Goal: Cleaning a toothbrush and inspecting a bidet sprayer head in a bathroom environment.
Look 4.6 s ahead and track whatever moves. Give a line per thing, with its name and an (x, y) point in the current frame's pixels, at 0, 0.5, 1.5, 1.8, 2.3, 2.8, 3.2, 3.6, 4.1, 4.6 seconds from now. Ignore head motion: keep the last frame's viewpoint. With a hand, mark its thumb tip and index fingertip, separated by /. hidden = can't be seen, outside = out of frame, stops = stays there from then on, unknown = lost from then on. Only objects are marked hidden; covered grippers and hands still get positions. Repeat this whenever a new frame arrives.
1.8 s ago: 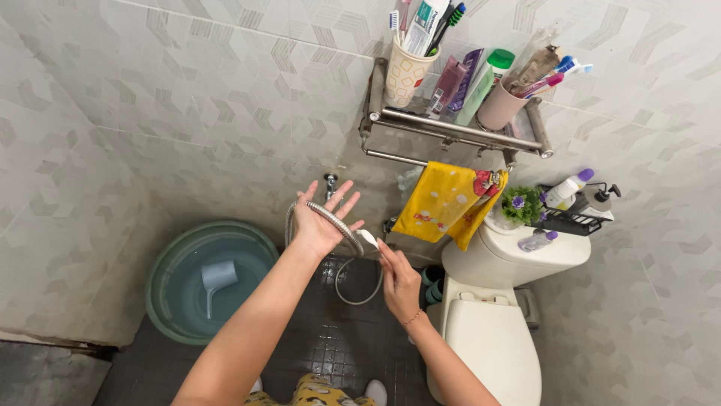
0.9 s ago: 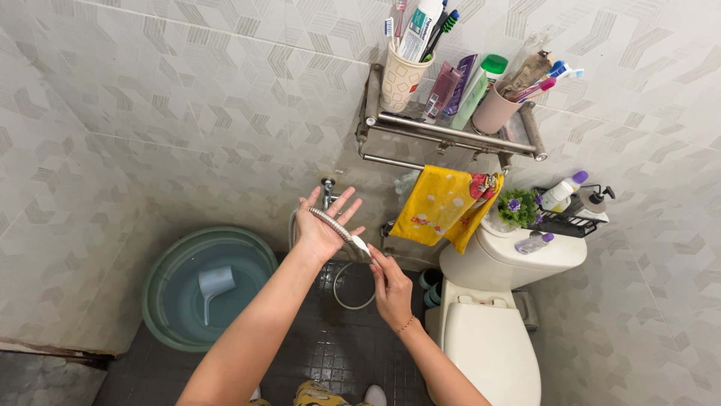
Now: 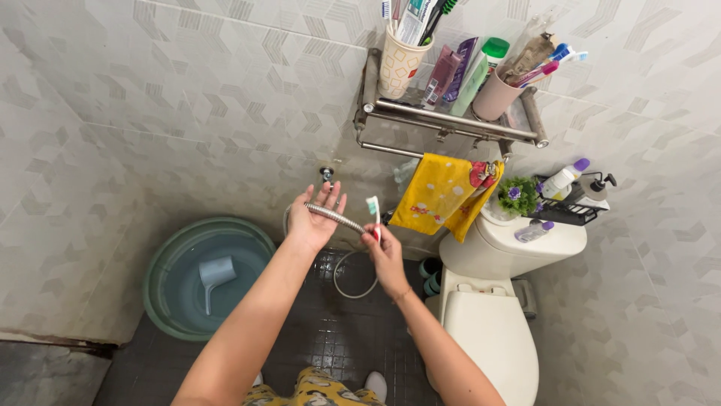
red and white toothbrush: (377, 229) (363, 204) (352, 237) (347, 241) (346, 249) stops
metal hose with sprayer head: (336, 218) (328, 227) (320, 239) (314, 243) (317, 237) (318, 241) (315, 246) stops
left hand: (307, 193)/(313, 188) (319, 221)/(316, 242) (318, 233)/(318, 244) (316, 238)/(327, 246) (320, 238)/(326, 246) (318, 241)/(319, 253) (319, 244)/(314, 260) (319, 242)/(322, 257) (317, 237)/(320, 257) (321, 241)/(322, 253)
right hand: (365, 235)/(363, 231) (354, 216)/(351, 212) (360, 249)/(348, 225) (350, 254)/(344, 229) (344, 262)/(347, 237) (345, 261)/(347, 238) (337, 266)/(341, 241) stops

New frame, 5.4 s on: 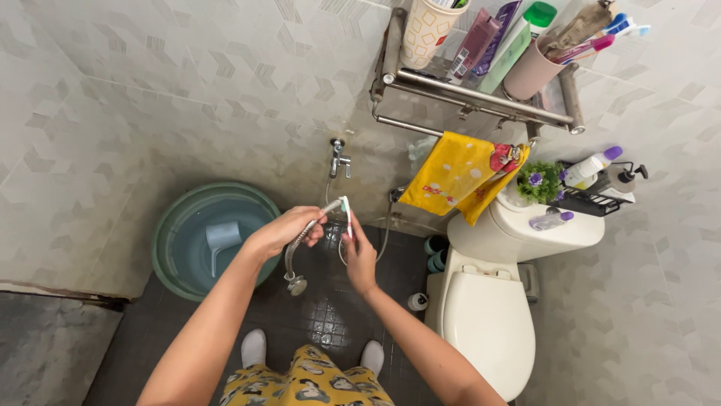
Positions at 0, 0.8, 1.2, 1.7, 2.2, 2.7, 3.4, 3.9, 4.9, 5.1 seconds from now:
red and white toothbrush: (349, 226) (360, 219) (361, 223) (354, 237) (357, 251) (361, 243) (349, 257) (352, 240) (351, 245) (342, 250)
metal hose with sprayer head: (318, 217) (337, 238) (337, 247) (342, 253) (334, 248) (335, 240) (329, 242) (329, 244) (326, 246) (319, 248)
left hand: (323, 210)/(321, 225) (326, 259)/(329, 266) (327, 239)/(332, 267) (344, 222)/(356, 236) (324, 215)/(354, 237) (316, 211)/(351, 233) (319, 214)/(349, 229) (332, 235)/(344, 232) (319, 244)/(312, 261) (314, 245)/(306, 262)
right hand: (344, 236)/(353, 212) (361, 212)/(357, 200) (356, 218)/(352, 206) (346, 245)/(348, 237) (360, 259)/(355, 241) (364, 254)/(355, 229) (359, 266)/(343, 247) (355, 250)/(348, 229) (353, 254)/(350, 233) (348, 262)/(339, 244)

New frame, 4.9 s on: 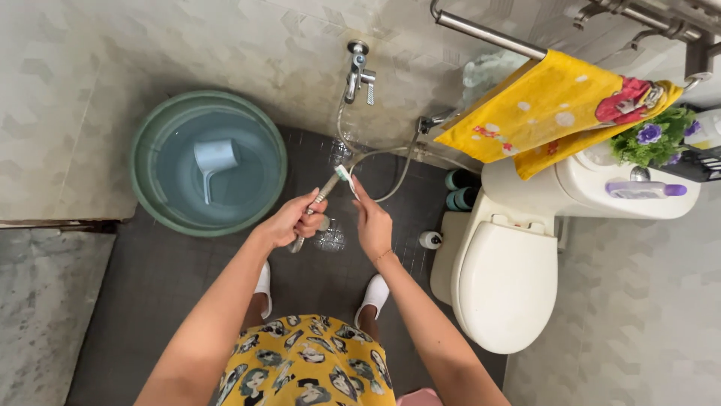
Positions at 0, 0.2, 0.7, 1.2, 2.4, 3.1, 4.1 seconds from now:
red and white toothbrush: (356, 193) (345, 202) (356, 195) (345, 205) (354, 199) (343, 194) (342, 196)
left hand: (316, 189)/(307, 211) (310, 190)/(299, 211) (326, 196)/(325, 192) (317, 196)/(324, 201) (308, 196)/(333, 186) (306, 205)/(326, 189) (307, 212)/(310, 221)
right hand: (359, 204)/(355, 178) (352, 216)/(342, 195) (354, 206)/(360, 180) (348, 218)/(339, 190) (358, 213)/(352, 183) (346, 210)/(341, 183) (345, 207)/(342, 180)

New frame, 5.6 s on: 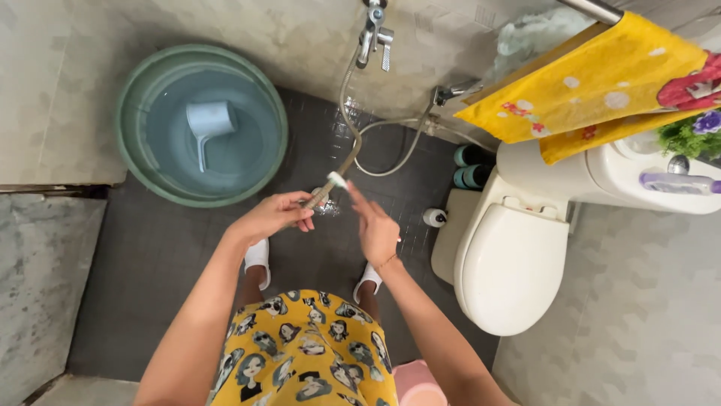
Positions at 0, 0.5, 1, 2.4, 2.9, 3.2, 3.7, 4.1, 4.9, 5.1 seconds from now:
red and white toothbrush: (360, 201) (357, 199) (342, 199) (352, 185) (359, 181) (367, 186) (358, 195) (345, 198) (353, 189) (350, 196)
left hand: (310, 212)/(319, 204) (310, 203)/(320, 208) (315, 191)/(324, 198) (327, 188)/(322, 200) (327, 207)/(321, 208) (325, 215)/(317, 209) (319, 200)/(324, 214) (320, 182)/(321, 204) (315, 181)/(326, 194) (318, 190)/(318, 203)
right hand: (361, 216)/(347, 187) (356, 207)/(349, 180) (344, 209)/(335, 183) (353, 199)/(352, 170) (361, 189)/(354, 164) (364, 188)/(358, 166) (360, 202)/(355, 178) (347, 206)/(341, 181) (354, 195)/(352, 173) (350, 202)/(350, 179)

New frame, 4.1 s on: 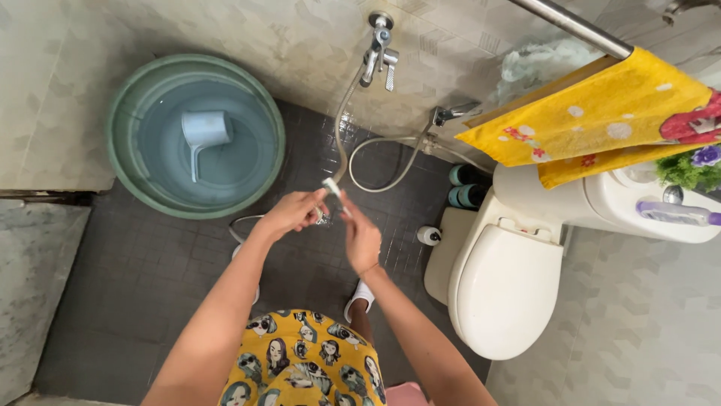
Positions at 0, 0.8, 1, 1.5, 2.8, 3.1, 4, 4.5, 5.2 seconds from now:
red and white toothbrush: (347, 210) (355, 200) (352, 207) (354, 203) (357, 188) (370, 181) (355, 175) (358, 198) (348, 202)
left hand: (322, 192)/(323, 214) (318, 191)/(329, 205) (321, 200)/(320, 213) (319, 209)/(318, 217) (314, 213)/(309, 217) (317, 214)/(315, 215) (317, 217)/(315, 220) (316, 219)/(314, 223) (320, 198)/(321, 208)
right hand: (349, 217)/(344, 193) (355, 207)/(354, 185) (352, 213)/(353, 190) (354, 210)/(352, 186) (353, 193)/(346, 179) (367, 183)/(362, 168) (353, 179)/(345, 164) (357, 203)/(356, 184) (348, 210)/(349, 189)

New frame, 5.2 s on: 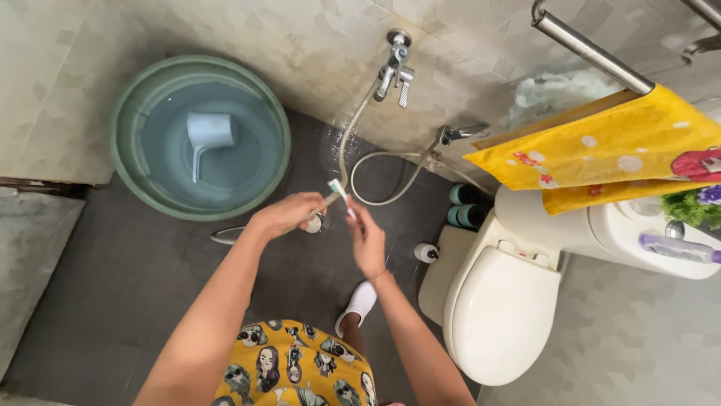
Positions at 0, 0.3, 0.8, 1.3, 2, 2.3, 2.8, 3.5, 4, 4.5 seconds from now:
red and white toothbrush: (350, 211) (353, 215) (358, 208) (364, 207) (370, 219) (374, 214) (371, 213) (372, 206) (356, 221) (359, 197)
metal hose with sprayer head: (328, 201) (332, 192) (331, 198) (333, 197) (333, 213) (338, 210) (334, 204) (344, 198) (343, 188) (349, 193)
left hand: (323, 205)/(323, 215) (330, 190)/(327, 207) (325, 188)/(334, 208) (323, 185)/(335, 207) (321, 171)/(356, 203) (319, 165)/(360, 198) (320, 161)/(354, 191) (328, 159)/(362, 187) (323, 146)/(361, 179) (346, 205)/(356, 206)
right hand: (350, 219)/(352, 198) (351, 223)/(356, 202) (359, 218)/(360, 198) (365, 213)/(367, 192) (369, 229)/(370, 207) (375, 226)/(374, 204) (371, 219)/(370, 201) (371, 217)/(377, 192) (356, 230)/(359, 208) (356, 209)/(365, 184)

